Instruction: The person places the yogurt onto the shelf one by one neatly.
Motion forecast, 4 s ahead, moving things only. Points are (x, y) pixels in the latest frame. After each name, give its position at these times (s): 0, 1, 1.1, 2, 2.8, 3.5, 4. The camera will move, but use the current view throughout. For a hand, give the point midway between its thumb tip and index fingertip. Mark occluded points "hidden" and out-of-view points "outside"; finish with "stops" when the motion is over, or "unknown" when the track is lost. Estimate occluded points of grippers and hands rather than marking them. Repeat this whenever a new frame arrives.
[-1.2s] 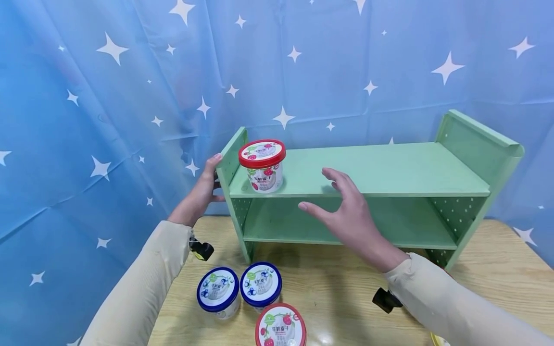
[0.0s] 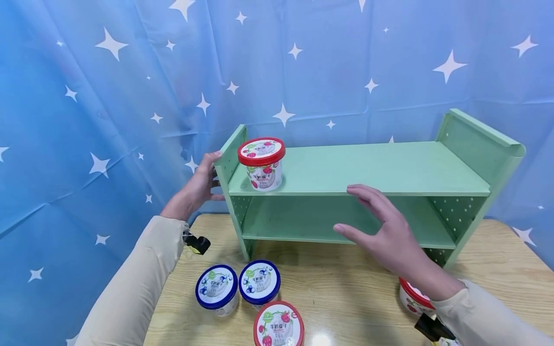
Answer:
right hand: (348, 209) (378, 231) (380, 234) (407, 258) (431, 271) (448, 287) (466, 294)

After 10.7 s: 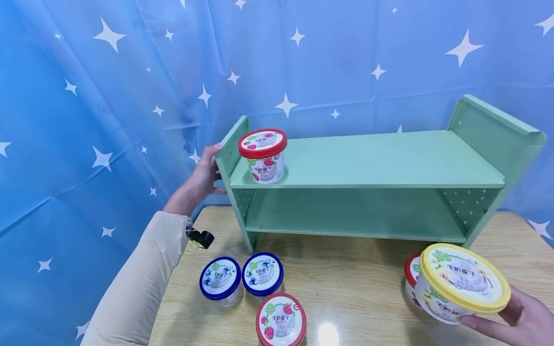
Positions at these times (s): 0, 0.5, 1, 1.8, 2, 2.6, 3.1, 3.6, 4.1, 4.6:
yellow-lidded yogurt tub: (459, 285) (457, 270) (451, 247) (435, 222) (431, 220) (421, 208) (413, 197) (411, 188) (404, 181) (393, 177)
right hand: (469, 291) (467, 280) (459, 259) (443, 234) (440, 229) (432, 217) (422, 207) (421, 197) (414, 191) (406, 187)

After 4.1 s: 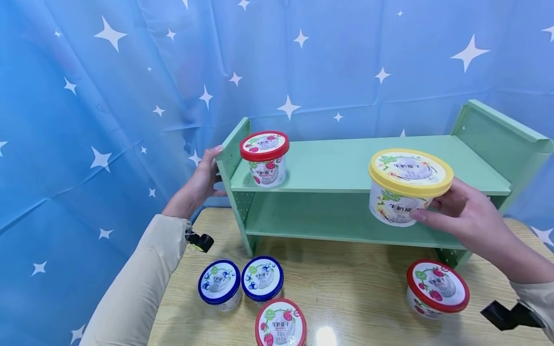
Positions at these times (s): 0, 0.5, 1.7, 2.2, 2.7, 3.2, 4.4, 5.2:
yellow-lidded yogurt tub: (409, 186) (397, 182) (375, 156) (364, 154) (357, 154) stops
right hand: (419, 197) (411, 192) (386, 164) (377, 159) (371, 157) (368, 158) (368, 164) (377, 161)

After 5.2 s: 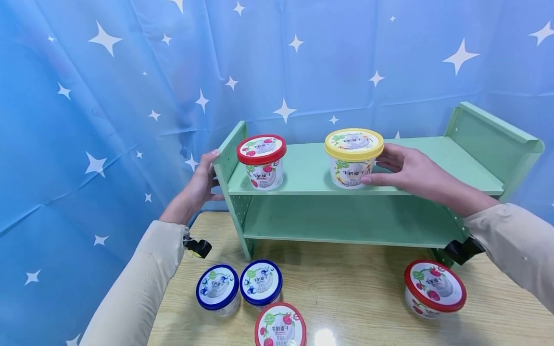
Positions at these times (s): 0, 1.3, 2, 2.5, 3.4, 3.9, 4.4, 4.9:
right hand: (373, 163) (400, 167) (414, 175) (427, 196) (438, 221) (444, 233) (449, 248) (453, 257)

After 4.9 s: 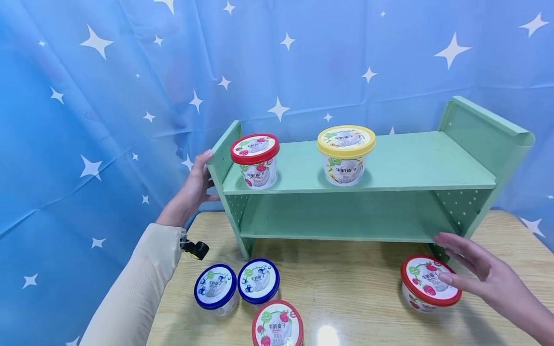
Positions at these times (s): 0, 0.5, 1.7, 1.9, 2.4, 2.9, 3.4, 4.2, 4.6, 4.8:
red-lidded strawberry yogurt tub: (429, 284) (429, 284) (430, 284) (430, 283) (429, 283) (429, 283) (430, 281) (434, 271) (437, 265) (439, 262)
right hand: (448, 252) (453, 266) (450, 286) (449, 287) (447, 288) (445, 287) (447, 285) (453, 275) (454, 270) (456, 267)

